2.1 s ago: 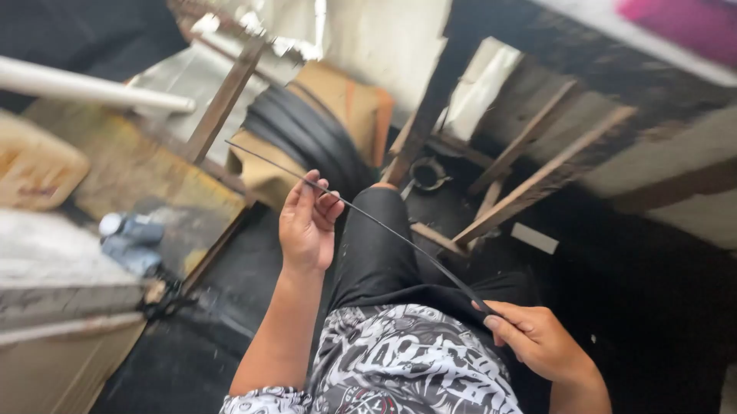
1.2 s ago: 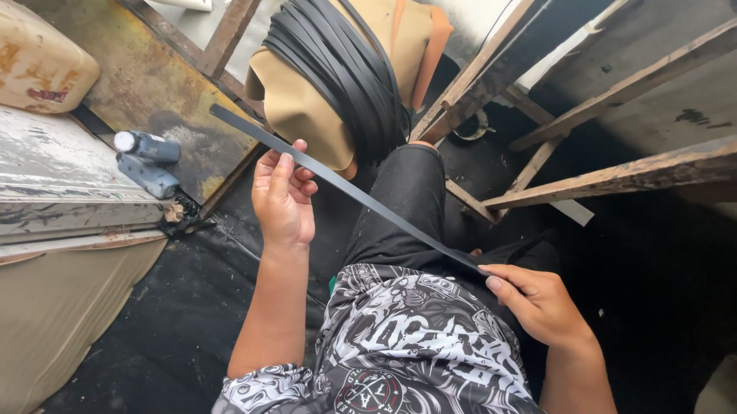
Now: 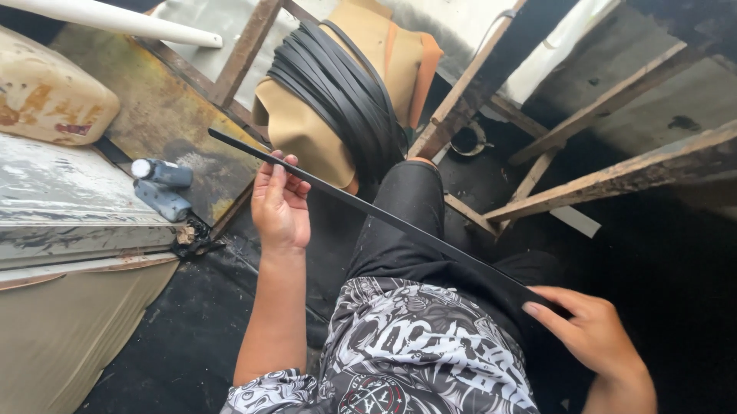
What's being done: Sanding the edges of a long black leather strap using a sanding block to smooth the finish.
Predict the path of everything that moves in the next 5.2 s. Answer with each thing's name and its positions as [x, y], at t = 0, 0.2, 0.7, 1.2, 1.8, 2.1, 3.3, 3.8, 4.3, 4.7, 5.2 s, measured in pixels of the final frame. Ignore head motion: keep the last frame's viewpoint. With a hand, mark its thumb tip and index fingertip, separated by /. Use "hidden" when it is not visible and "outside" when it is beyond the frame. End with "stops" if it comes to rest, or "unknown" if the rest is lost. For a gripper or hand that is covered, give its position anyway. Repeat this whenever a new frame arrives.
long black leather strap: [443, 246] [449, 251] [462, 257] [497, 277] [499, 286] [488, 273] hidden hidden [411, 224] [409, 208] [399, 178]
reddish-brown sanding block: hidden hidden hidden hidden hidden hidden outside outside outside [486, 207] [458, 216]
left hand: [278, 167]/[277, 154] [278, 167]/[278, 153] [279, 167]/[278, 154] [262, 169]/[256, 156] [243, 166]/[239, 156] [239, 164]/[236, 153] unknown
right hand: [532, 313]/[529, 292] [568, 335]/[567, 316] [605, 351]/[604, 331] [607, 345]/[611, 329] [610, 354]/[625, 337] [612, 349]/[621, 334] outside outside outside [526, 220]/[484, 195] [488, 231]/[448, 215]

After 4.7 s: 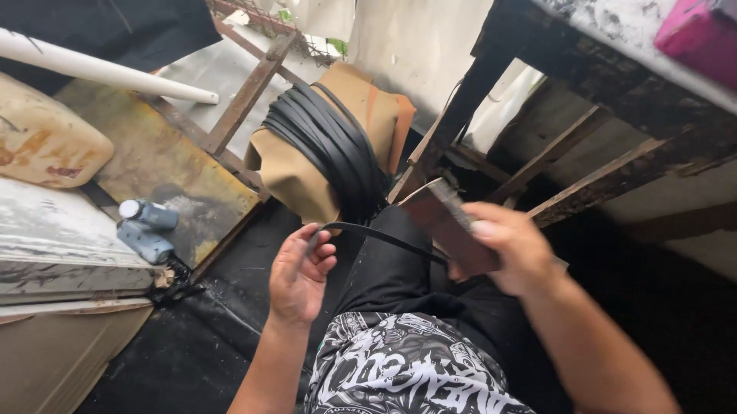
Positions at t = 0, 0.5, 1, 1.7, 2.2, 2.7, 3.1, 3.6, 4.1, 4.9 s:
long black leather strap: [386, 237] [376, 207] [388, 195] [388, 226] [414, 208] [420, 208] [418, 204] [412, 206] [415, 204] [405, 223]
reddish-brown sanding block: [449, 227] [427, 239] [460, 243] [413, 240] [415, 286] [412, 304] [435, 244] [432, 244] [429, 246] [453, 221]
left hand: [300, 242]/[313, 226] [363, 244]/[361, 209] [371, 236]/[376, 199] [381, 257]/[387, 216] [405, 255]/[409, 210] [404, 271]/[412, 209] [402, 272]/[413, 210] [397, 273]/[400, 211] [399, 269]/[403, 208] [392, 258]/[400, 220]
right hand: [480, 233]/[446, 216] [452, 249]/[419, 236] [448, 262]/[459, 215] [419, 283]/[430, 226] [436, 319]/[437, 281] [436, 333]/[428, 298] [446, 272]/[447, 241] [445, 270]/[443, 243] [445, 276]/[440, 245] [459, 250]/[467, 217]

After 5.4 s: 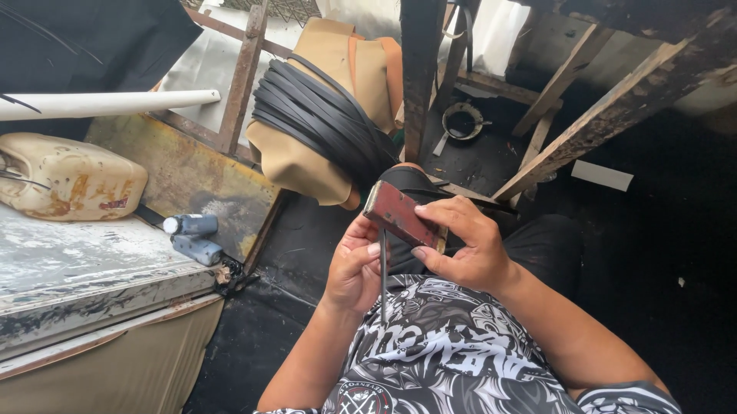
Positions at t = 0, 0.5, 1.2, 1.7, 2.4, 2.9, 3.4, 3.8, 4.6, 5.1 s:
long black leather strap: [382, 253] [384, 198] [391, 222] [378, 235] [359, 235] [365, 228] [373, 239] [376, 239] [374, 253] [370, 256]
reddish-brown sanding block: [405, 219] [386, 306] [391, 288] [426, 220] [403, 222] [384, 279] [382, 315] [386, 300] [432, 229] [420, 230]
left hand: [381, 249]/[382, 207] [378, 269]/[377, 198] [374, 267]/[375, 202] [344, 254]/[374, 223] [361, 253]/[355, 219] [356, 277]/[360, 216] [364, 290]/[374, 221] [368, 297]/[374, 221] [367, 268]/[374, 220] [365, 260]/[360, 226]
right hand: [417, 247]/[417, 210] [414, 329]/[397, 297] [418, 314]/[404, 279] [428, 253]/[417, 199] [407, 262]/[416, 200] [390, 303]/[382, 272] [406, 339]/[391, 303] [408, 313]/[394, 281] [460, 232]/[427, 225] [431, 250]/[421, 210]

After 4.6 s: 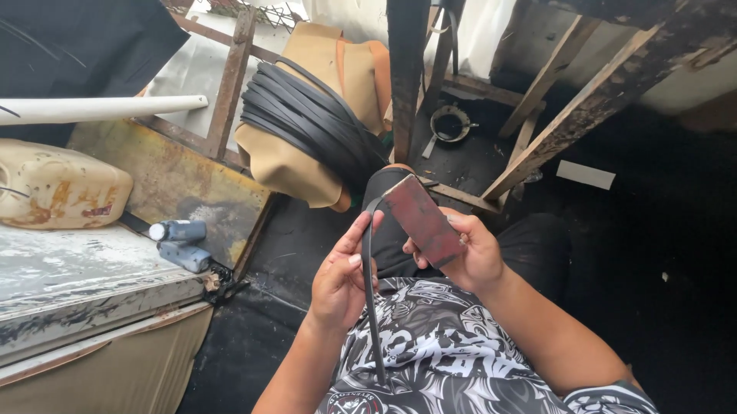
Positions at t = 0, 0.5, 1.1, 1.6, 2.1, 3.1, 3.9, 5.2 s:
long black leather strap: [366, 247] [361, 251] [356, 254] [355, 252] [358, 245] [358, 245] [366, 216] [384, 265]
reddish-brown sanding block: [423, 221] [411, 223] [417, 213] [422, 233] [427, 241] [418, 230] [438, 324] [396, 287]
left hand: [360, 262]/[365, 214] [357, 255]/[351, 222] [351, 255]/[347, 223] [350, 258]/[349, 224] [352, 253]/[353, 218] [352, 255]/[355, 220] [361, 216]/[371, 183] [377, 284]/[391, 223]
right hand: [451, 223]/[418, 217] [422, 242]/[411, 203] [400, 243]/[417, 196] [425, 238]/[443, 222] [427, 247]/[455, 242] [429, 238]/[447, 240] [452, 315]/[425, 297] [415, 316]/[411, 290]

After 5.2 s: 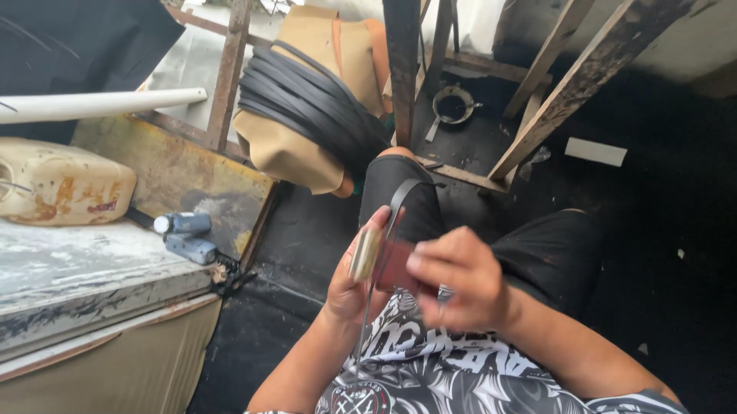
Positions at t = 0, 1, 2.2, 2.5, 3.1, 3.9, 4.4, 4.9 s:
long black leather strap: [382, 241] [379, 257] [378, 251] [373, 257] [372, 255] [371, 256] [378, 263] [376, 267]
reddish-brown sanding block: [395, 263] [406, 222] [390, 251] [382, 289] [385, 279] [380, 268] [428, 207] [418, 216]
left hand: [374, 261]/[388, 199] [368, 276]/[379, 229] [374, 274]/[380, 225] [368, 273]/[376, 220] [365, 286]/[373, 221] [370, 292]/[370, 220] [372, 260]/[373, 236] [372, 265]/[364, 215]
right hand: [415, 292]/[410, 266] [422, 258]/[419, 233] [419, 283]/[403, 261] [409, 319]/[392, 287] [414, 316]/[395, 281] [405, 290]/[390, 267] [462, 216]/[426, 209] [452, 223]/[416, 216]

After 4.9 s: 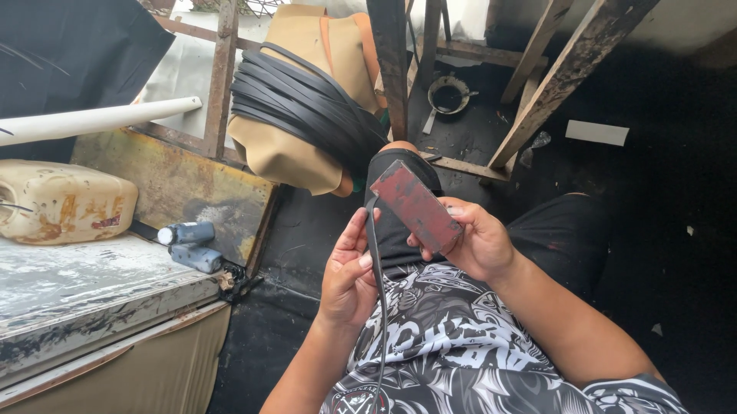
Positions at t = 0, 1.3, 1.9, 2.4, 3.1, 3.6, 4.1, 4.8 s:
long black leather strap: [377, 262] [373, 274] [373, 269] [375, 268] [369, 276] [373, 282] [378, 281] [372, 298]
reddish-brown sanding block: [416, 208] [411, 229] [386, 289] [389, 283] [409, 234] [412, 233] [411, 241] [396, 270]
left hand: [373, 260]/[362, 211] [371, 276]/[375, 215] [371, 268]/[376, 217] [368, 278]/[375, 217] [367, 280]/[373, 213] [374, 280]/[381, 214] [378, 289]/[385, 215] [373, 286]/[379, 211]
right hand: [450, 213]/[414, 208] [432, 253]/[424, 231] [417, 311]/[406, 282] [420, 311]/[405, 286] [428, 265]/[422, 243] [437, 259]/[428, 234] [438, 267]/[425, 246] [422, 295]/[409, 272]

